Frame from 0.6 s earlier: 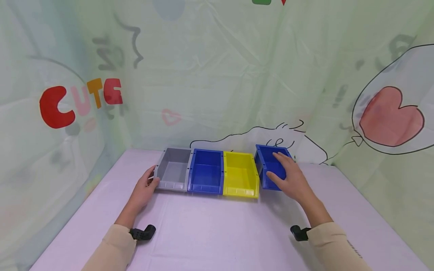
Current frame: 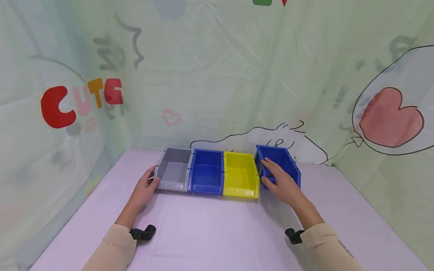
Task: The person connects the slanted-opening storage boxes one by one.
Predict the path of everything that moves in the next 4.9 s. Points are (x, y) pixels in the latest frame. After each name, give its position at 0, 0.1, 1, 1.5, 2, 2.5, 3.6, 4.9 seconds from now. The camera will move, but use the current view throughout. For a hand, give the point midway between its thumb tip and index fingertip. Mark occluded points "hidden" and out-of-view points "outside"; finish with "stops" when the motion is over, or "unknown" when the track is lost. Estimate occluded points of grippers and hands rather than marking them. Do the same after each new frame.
blue storage box: (277, 167) (278, 167) (278, 168) (277, 168) (277, 168) (277, 169) (277, 170) (274, 175)
right hand: (271, 169) (271, 170) (269, 171) (269, 171) (269, 172) (270, 172) (268, 173) (267, 177)

